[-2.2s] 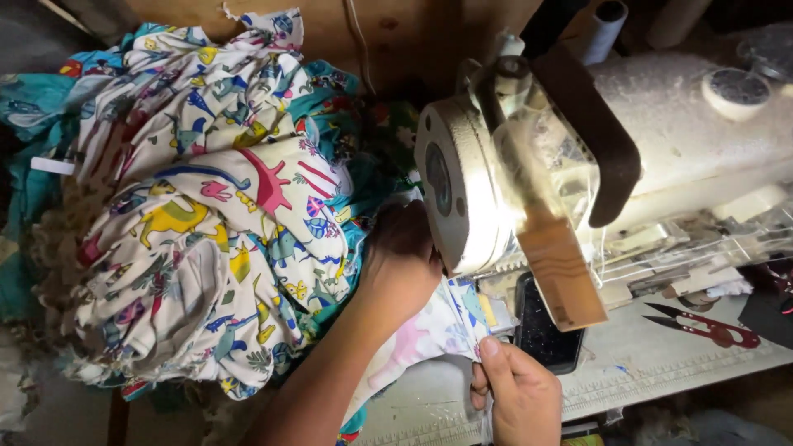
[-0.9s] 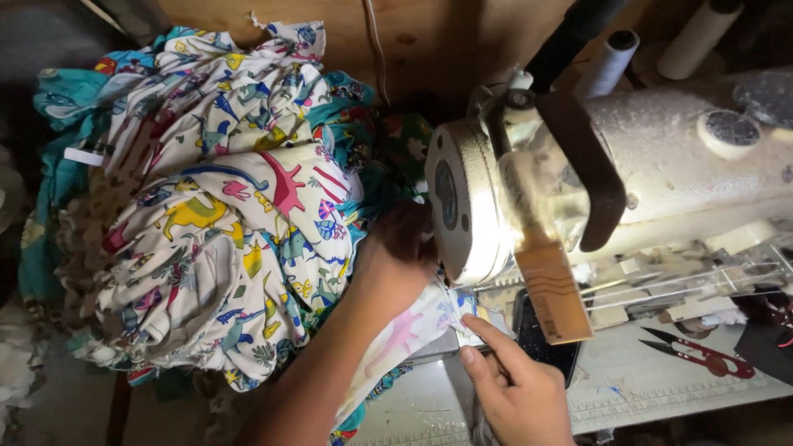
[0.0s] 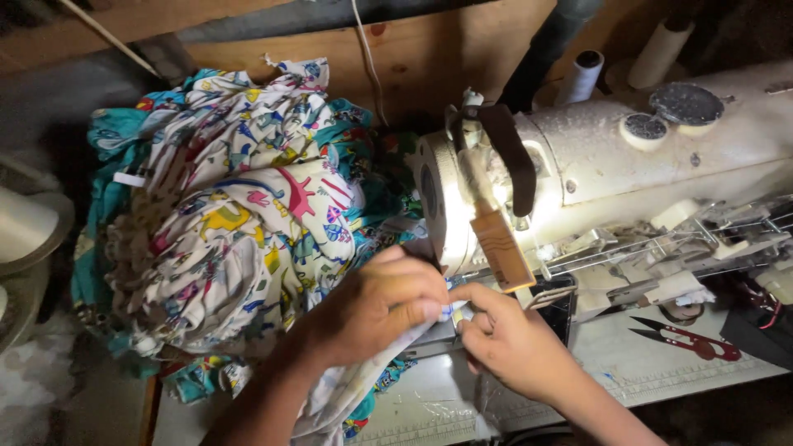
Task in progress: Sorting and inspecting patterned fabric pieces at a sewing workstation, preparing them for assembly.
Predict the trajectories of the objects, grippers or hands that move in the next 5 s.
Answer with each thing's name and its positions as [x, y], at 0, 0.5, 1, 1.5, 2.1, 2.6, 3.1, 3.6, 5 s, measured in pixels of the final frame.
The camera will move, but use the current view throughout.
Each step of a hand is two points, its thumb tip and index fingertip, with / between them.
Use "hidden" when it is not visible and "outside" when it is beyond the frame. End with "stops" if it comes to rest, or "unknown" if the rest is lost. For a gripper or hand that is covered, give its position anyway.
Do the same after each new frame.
white dinosaur-print garment: [372, 365] [376, 362] [439, 344] [419, 340] [459, 338] [460, 321] [446, 325] [446, 313] [283, 405]
left hand: [436, 300]/[436, 306] [436, 296]/[426, 297] [445, 341]/[439, 316] [428, 302]/[417, 306] [457, 354]/[444, 347] [450, 343]/[442, 345] [440, 314]/[433, 319] [460, 338]/[445, 353] [434, 273]/[423, 264]
right hand: [462, 326]/[448, 313] [453, 332]/[452, 336] [464, 382]/[456, 379] [460, 375]/[453, 369] [466, 395]/[464, 389] [460, 374]/[456, 363] [464, 362]/[462, 350] [474, 353]/[465, 341] unknown

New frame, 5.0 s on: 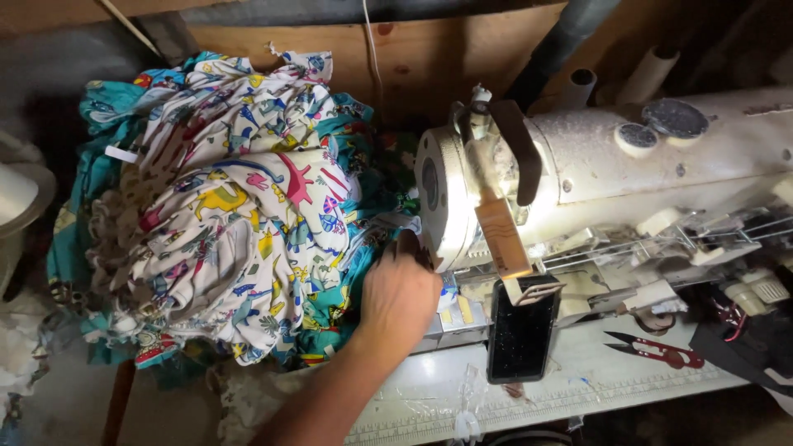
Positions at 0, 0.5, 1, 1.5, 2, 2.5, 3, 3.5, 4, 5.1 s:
white dinosaur-print garment: [266, 394] [329, 381] [276, 395] [307, 381] [298, 391] [312, 402] [325, 410] [329, 405] [327, 407] [322, 404]
red thread snips: [658, 351] [658, 351] [645, 344] [431, 300] [441, 347] [476, 365] [475, 364] [467, 365] [474, 369] [497, 381]
left hand: [426, 272]/[416, 262] [382, 241]/[369, 213] [402, 337]/[374, 321] [382, 337]/[382, 352] [392, 360]/[393, 374] [453, 361]/[450, 351] [419, 333]/[430, 346] [427, 364]/[436, 368] [449, 370]/[433, 364] [449, 381]/[431, 355]

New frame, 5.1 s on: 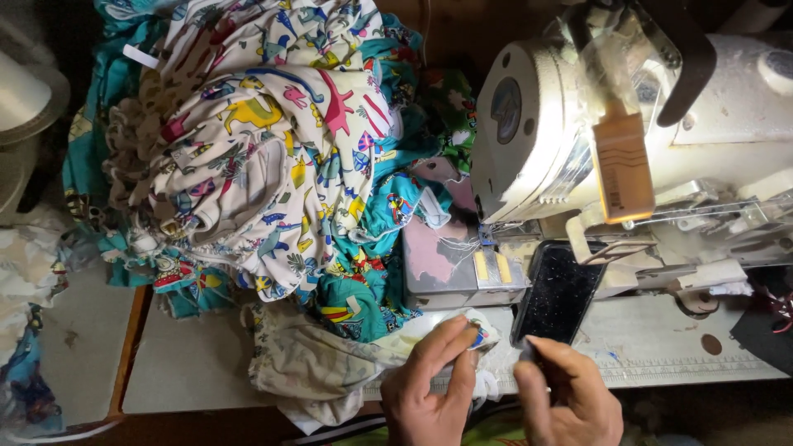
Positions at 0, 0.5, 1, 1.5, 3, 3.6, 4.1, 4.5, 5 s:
white dinosaur-print garment: [341, 362] [335, 371] [341, 376] [341, 372] outside [330, 367] [338, 369] [345, 368] [332, 369]
red thread snips: [535, 359] [526, 376] [550, 375] [536, 359] [660, 334] stops
left hand: [478, 352]/[464, 323] [491, 368]/[493, 343] [480, 346]/[478, 346] [466, 337]/[474, 335] outside/[216, 440] [508, 376]/[500, 375] [500, 369]/[485, 367] [434, 373]/[434, 388] [440, 436]/[437, 412]
right hand: [512, 363]/[526, 344] [495, 366]/[486, 368] [519, 353]/[512, 373] [519, 368]/[531, 324] outside [501, 389]/[508, 372] [497, 392]/[503, 388] [507, 373]/[493, 388] [490, 418]/[477, 406]

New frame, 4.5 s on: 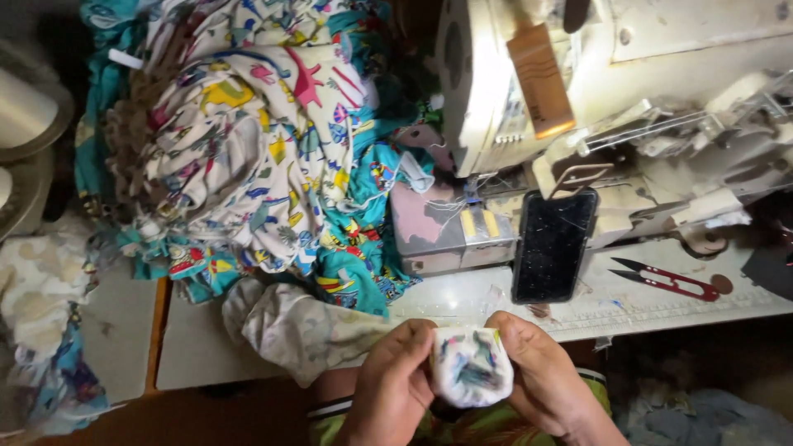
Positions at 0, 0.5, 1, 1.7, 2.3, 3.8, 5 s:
white dinosaur-print garment: [347, 334] [333, 336] [342, 337] [337, 338] [444, 244] [421, 236] [381, 245]
left hand: [431, 332]/[433, 347] [436, 387]/[431, 365] [426, 378]/[428, 371] [409, 374]/[416, 363] [443, 176]/[433, 182] [444, 160]/[443, 140] [433, 171]/[447, 173]
right hand: [505, 328]/[494, 345] [491, 372]/[480, 363] [476, 410]/[469, 390] [491, 378]/[470, 359] [469, 255]/[463, 285] [475, 254]/[474, 231] [483, 223]/[469, 228]

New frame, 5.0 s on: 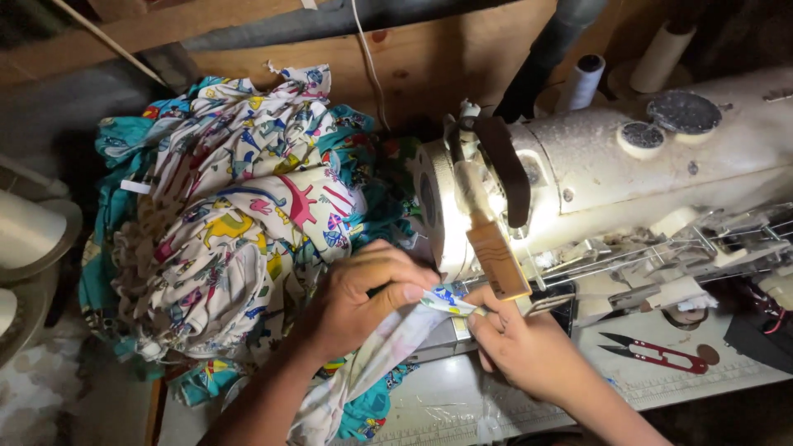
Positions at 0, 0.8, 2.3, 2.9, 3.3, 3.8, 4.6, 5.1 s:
white dinosaur-print garment: [378, 353] [324, 423] [377, 368] [458, 354] [453, 341] [460, 322] [444, 309] [409, 344]
left hand: [422, 288]/[435, 287] [448, 321]/[440, 327] [433, 309]/[434, 305] [462, 355]/[444, 348] [447, 335]/[436, 338] [449, 341]/[446, 346] [456, 327]/[447, 334] [410, 272]/[425, 263]
right hand: [474, 318]/[461, 321] [454, 346]/[445, 344] [462, 353]/[456, 353] [466, 400]/[463, 392] [461, 389]/[458, 375] [465, 373]/[463, 363] [472, 347]/[466, 321] [617, 361]/[594, 379]

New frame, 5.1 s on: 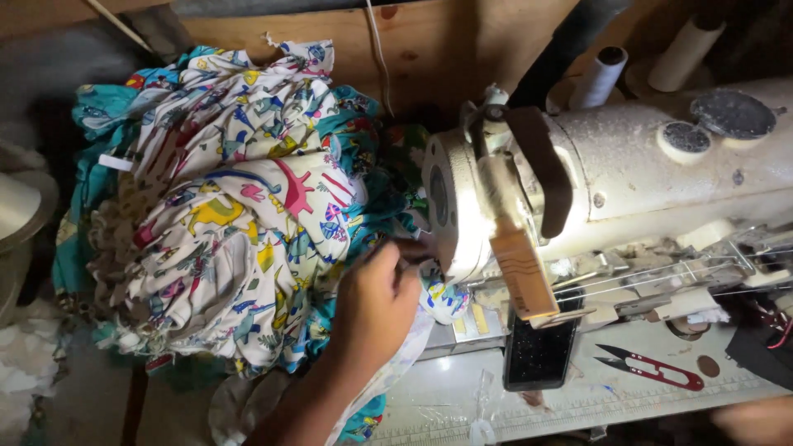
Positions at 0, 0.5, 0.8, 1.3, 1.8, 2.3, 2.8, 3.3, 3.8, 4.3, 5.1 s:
white dinosaur-print garment: [403, 347] [264, 420] [262, 415] [330, 422] [279, 438] [287, 421] [289, 433] [302, 437] [302, 432] [305, 433] [297, 438]
red thread snips: [653, 368] [653, 368] [653, 368] [645, 369] [546, 362] [441, 341] [484, 378] [482, 386] [472, 379] [494, 380] [500, 390]
left hand: [408, 271]/[425, 262] [438, 279]/[435, 284] [434, 286]/[431, 295] [347, 261]/[344, 279] [388, 357]/[382, 361] [389, 363]/[389, 372] [422, 395]/[418, 368] [425, 362]/[427, 362] [434, 379]/[433, 376] [443, 392]/[438, 381] [444, 394]/[442, 388]

